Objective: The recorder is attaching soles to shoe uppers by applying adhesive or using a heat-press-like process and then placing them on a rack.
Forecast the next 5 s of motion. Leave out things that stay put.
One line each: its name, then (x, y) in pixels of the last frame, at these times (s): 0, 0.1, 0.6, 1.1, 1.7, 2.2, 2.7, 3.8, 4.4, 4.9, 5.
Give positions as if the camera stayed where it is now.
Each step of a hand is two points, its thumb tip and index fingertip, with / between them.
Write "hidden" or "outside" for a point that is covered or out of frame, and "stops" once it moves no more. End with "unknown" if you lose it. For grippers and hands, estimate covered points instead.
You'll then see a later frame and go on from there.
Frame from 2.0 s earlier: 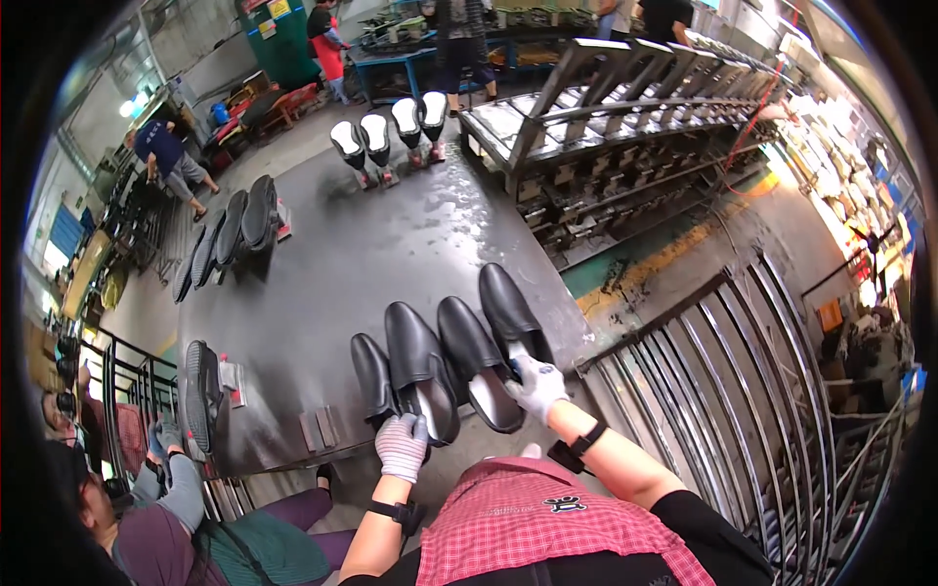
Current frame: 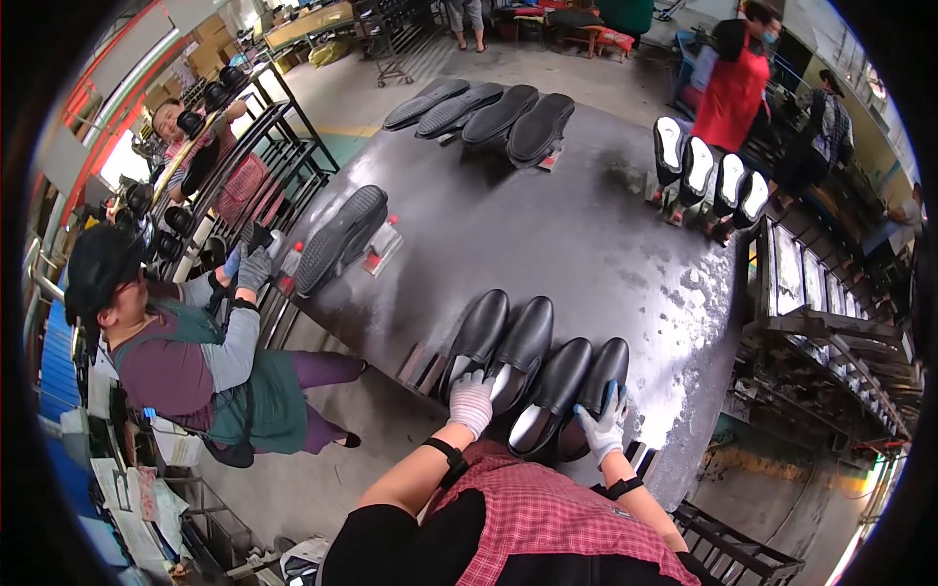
black shoe with treaded sole: (342, 239) (342, 239) (342, 239) (342, 239) (342, 239) (349, 252) (403, 304) (417, 374) (363, 441) (347, 332) (363, 285)
metal shoe last: (381, 246) (381, 246) (381, 246) (381, 246) (381, 246) (377, 257) hidden hidden (392, 359) (400, 365) (408, 367)
left hand: (484, 393)/(487, 384) (485, 393)/(489, 383) (491, 392)/(495, 386) (513, 392)/(512, 372) (306, 287)/(285, 279) (344, 281)/(362, 278) (398, 351)/(407, 338) (441, 298)/(454, 303) (346, 396)/(367, 393) (335, 338)/(342, 329) (350, 331)/(354, 319)
right hand: (576, 412)/(615, 383) (577, 411)/(615, 383) (585, 403)/(621, 375) (601, 393)/(641, 373) (611, 424)/(644, 405) (439, 352)/(458, 330) (402, 336)/(416, 331) (460, 286)/(449, 282) (354, 428)/(365, 401) (438, 347)/(407, 318) (436, 341)/(400, 325)

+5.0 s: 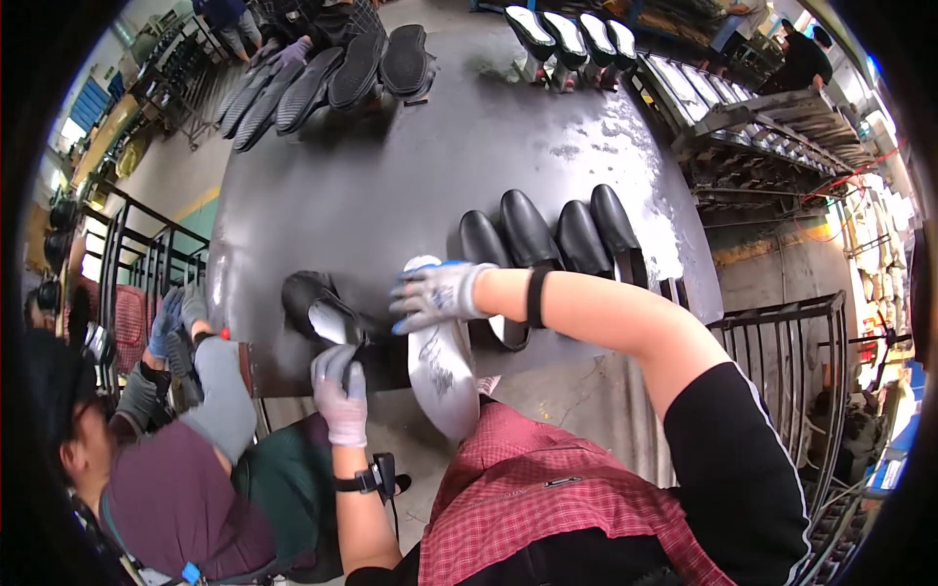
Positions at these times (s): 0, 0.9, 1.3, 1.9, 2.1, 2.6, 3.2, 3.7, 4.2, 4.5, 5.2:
black leather shoe upper: (583, 240) (583, 240) (583, 240) (584, 256) (601, 226) (663, 175) (694, 218) (674, 237) (704, 233) (630, 129) (572, 56)
black leather shoe upper: (619, 234) (619, 234) (619, 234) (619, 234) (619, 234) (619, 234) (619, 234) (619, 234) (619, 234) (619, 234) (620, 295)
metal shoe last: (441, 356) (550, 128) (673, 195) (668, 261) (655, 265) (697, 229) (689, 279) (681, 269) (673, 259) (620, 168) (576, 102)
metal shoe last: hidden hidden hidden hidden hidden hidden hidden (610, 127) (454, 139) (481, 135) (720, 185)
left hand: (355, 368)/(349, 354) (593, 335)/(591, 323) (594, 334)/(582, 366) (574, 304)/(566, 305) (588, 274)/(575, 271) (664, 187)/(632, 170) (724, 264)/(713, 263) (726, 303)/(722, 288) (406, 146)/(409, 143) (433, 133)/(446, 133) (601, 326)/(575, 303)
right hand: (442, 312)/(398, 323) (601, 161)/(599, 122) (681, 247)/(696, 203) (666, 332)/(681, 311) (666, 342)/(665, 332) (711, 264)/(711, 256) (699, 319)/(705, 299) (683, 326)/(672, 315) (687, 322)/(707, 284) (649, 180)/(657, 149) (687, 270)/(700, 229)

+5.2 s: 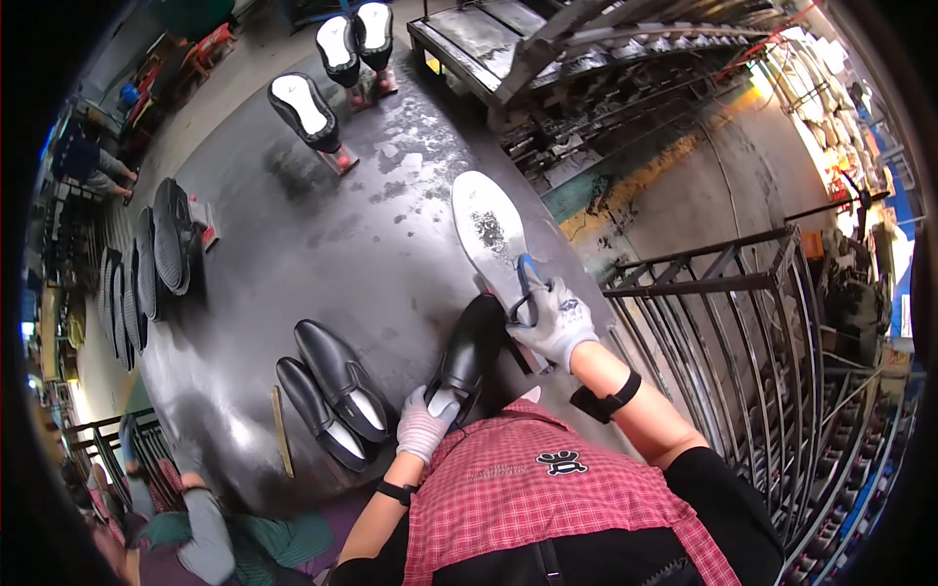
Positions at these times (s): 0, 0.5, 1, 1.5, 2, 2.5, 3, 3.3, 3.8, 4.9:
black leather shoe upper: (466, 359) (461, 363) (429, 289) (484, 210) (517, 294) (544, 305) (400, 141) (308, 100) stops
metal shoe last: (492, 242) (519, 307) (525, 307) (533, 308) (508, 296) (488, 286) (471, 279) (384, 140) stops
left hand: (451, 404)/(422, 385) (435, 419)/(432, 411) (383, 342)/(370, 330) (465, 209)/(441, 184) (600, 355)/(579, 341) (500, 293)/(475, 272) (394, 263)/(397, 247) (363, 346)/(320, 329) (360, 377)/(318, 376) (342, 448)/(307, 454)
right hand: (517, 330)/(526, 261) (540, 385)/(553, 353) (548, 384)/(554, 369) (490, 269)/(489, 255) (558, 371)/(561, 352) (558, 403)/(571, 360) (445, 237)/(436, 187) (383, 178)/(401, 126) (515, 310)/(523, 270) (514, 303)/(527, 266)

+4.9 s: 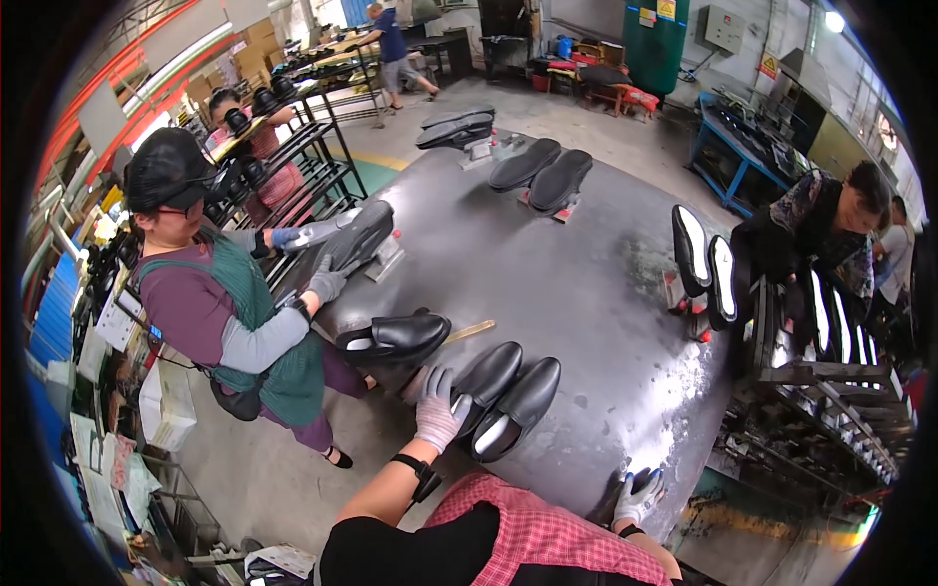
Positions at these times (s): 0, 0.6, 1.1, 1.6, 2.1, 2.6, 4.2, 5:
black leather shoe upper: (517, 409) (517, 409) (517, 409) (517, 409) (517, 409) (600, 404) (672, 477) (761, 262)
metal shoe last: (315, 231) (470, 249) (661, 304) (740, 459) (681, 501) (720, 480) hidden (750, 288)
metal shoe last: hidden hidden hidden hidden hidden hidden (536, 283) (624, 366)
left hand: (467, 399)/(450, 369) (441, 244)/(444, 255) (601, 314)/(605, 317) (558, 446)/(547, 458) (549, 429)/(549, 425) (571, 400)/(568, 385) (514, 264)/(516, 271) (604, 370)/(601, 370)
right hand: (629, 479)/(660, 471) (653, 510)/(682, 505) (628, 424)/(661, 390) (622, 505)/(664, 486) (585, 524)/(604, 521) (614, 525)/(622, 523) (601, 535)/(630, 523) (624, 423)/(643, 384)

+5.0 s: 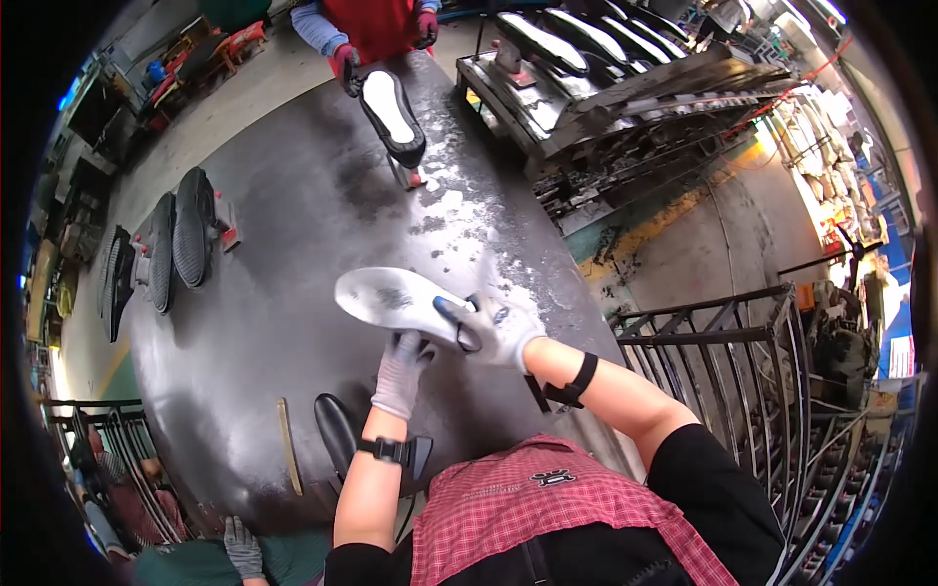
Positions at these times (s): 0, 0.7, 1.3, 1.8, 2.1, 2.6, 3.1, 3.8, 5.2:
black leather shoe upper: (337, 432) (348, 452) (444, 341) (478, 286) (513, 259) (562, 326) (585, 348) (504, 194) hidden
metal shoe last: (406, 308) (536, 331) (534, 347) (538, 327) (562, 357) hidden hidden (519, 249) hidden
left hand: (396, 333)/(398, 320) (392, 493)/(400, 492) (401, 396)/(398, 381) (436, 320)/(396, 307) (522, 259)/(497, 235) (616, 389)/(605, 378) (564, 387)/(567, 357) (497, 403)/(493, 382) (688, 531)/(696, 523)
right hand: (467, 348)/(440, 301) (552, 408)/(575, 344) (560, 425)/(566, 405) (553, 370)/(560, 350) (530, 303)/(530, 288) (584, 418)/(593, 397) (583, 423)/(605, 389) (483, 331)/(500, 271) (691, 547)/(694, 547)

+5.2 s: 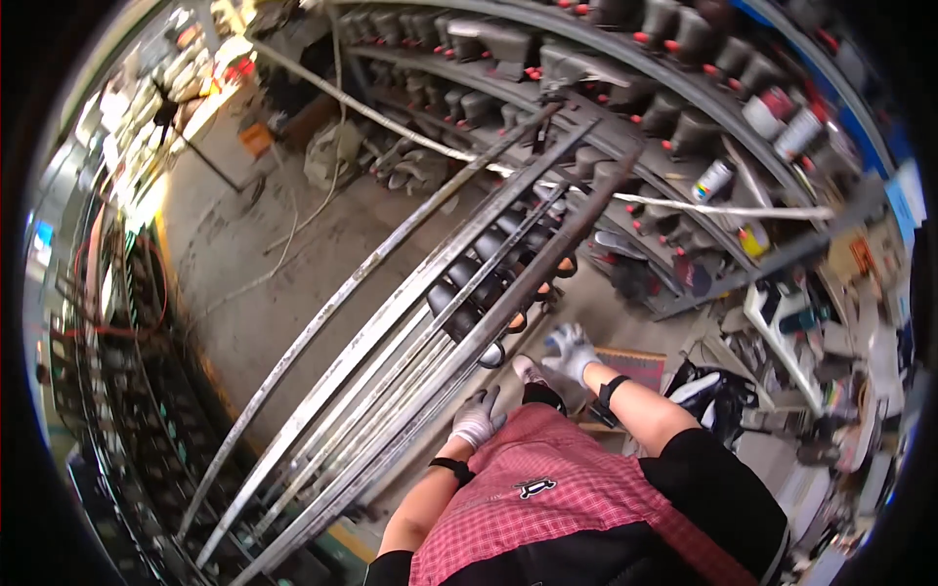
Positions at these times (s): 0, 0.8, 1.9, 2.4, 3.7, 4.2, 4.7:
black upper with white insole: (451, 311) (437, 412) outside outside stops
black upper with tan insole: (476, 283) (457, 375) outside outside stops
black upper with tan insole: (506, 259) (487, 348) outside outside stops
black upper with tan insole: (535, 239) (506, 320) outside outside stops
left hand: (503, 418)/(493, 388) (496, 397)/(484, 403) outside outside outside outside outside
right hand: (544, 366)/(548, 345) (535, 392)/(533, 378) outside outside outside outside outside

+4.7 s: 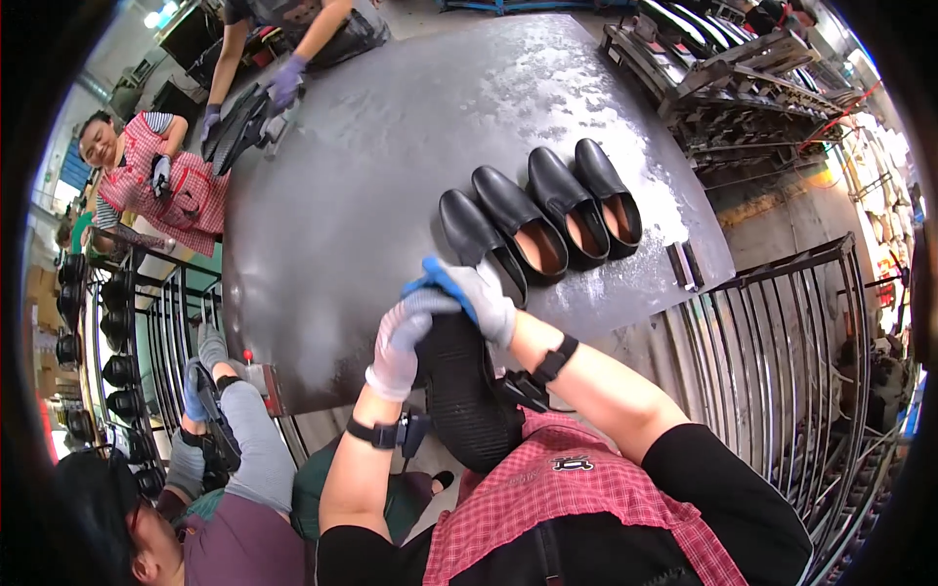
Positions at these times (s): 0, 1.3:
black shoe with treaded sole: (466, 384) (329, 273)
left hand: (426, 321)/(454, 312) (442, 392)/(454, 379)
right hand: (434, 268)/(413, 284) (461, 312)/(399, 257)

